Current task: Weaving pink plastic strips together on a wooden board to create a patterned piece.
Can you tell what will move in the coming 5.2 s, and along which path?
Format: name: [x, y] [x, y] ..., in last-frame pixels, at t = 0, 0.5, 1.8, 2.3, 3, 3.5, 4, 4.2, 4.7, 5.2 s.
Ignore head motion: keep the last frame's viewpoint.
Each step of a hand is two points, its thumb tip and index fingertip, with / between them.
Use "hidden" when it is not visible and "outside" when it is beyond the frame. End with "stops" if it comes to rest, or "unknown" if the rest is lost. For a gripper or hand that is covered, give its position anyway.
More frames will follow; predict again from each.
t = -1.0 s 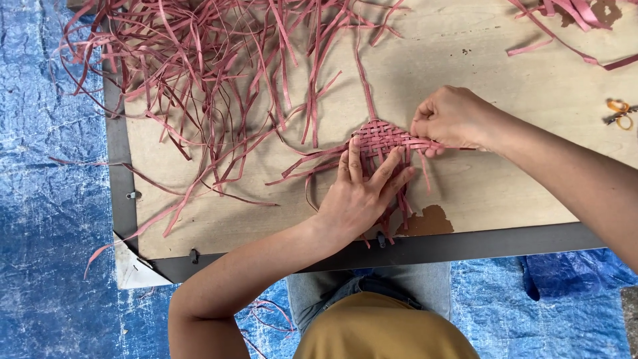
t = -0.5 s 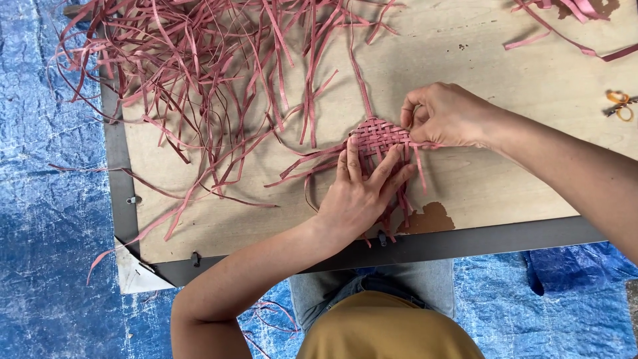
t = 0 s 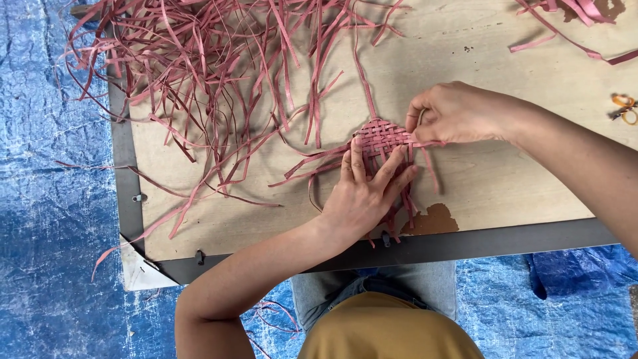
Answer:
pink plastic strip: [430, 166] [442, 155] [440, 154] [441, 150] [417, 137] [416, 138] [415, 139] [416, 138] [423, 139] [423, 138]
right hand: [426, 144]/[416, 142] [427, 147]/[422, 135] [426, 144]/[407, 124] [424, 141]/[415, 130] [427, 139]/[413, 132] [422, 144]/[414, 129] [424, 141]/[429, 147] [426, 137]/[429, 138] [440, 144]/[428, 145] [426, 142]/[426, 142]

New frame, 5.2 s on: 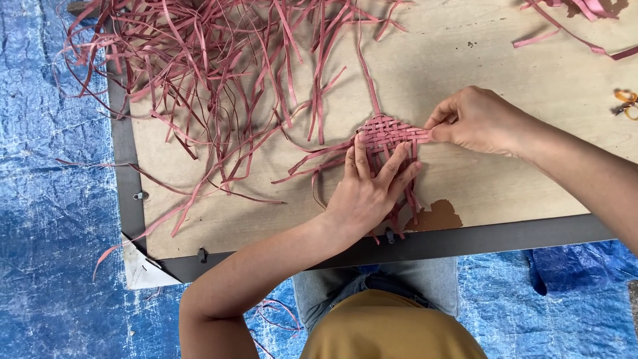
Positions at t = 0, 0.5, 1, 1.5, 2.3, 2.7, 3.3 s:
pink plastic strip: [427, 134] [429, 134] [417, 133] [424, 139] [438, 149] [431, 154] [441, 153]
right hand: [429, 138]/[429, 137] [438, 135]/[431, 140] [424, 129]/[442, 144] [415, 133]/[431, 143] [425, 138]/[442, 155] [429, 147]/[430, 153] [434, 140]/[428, 146]

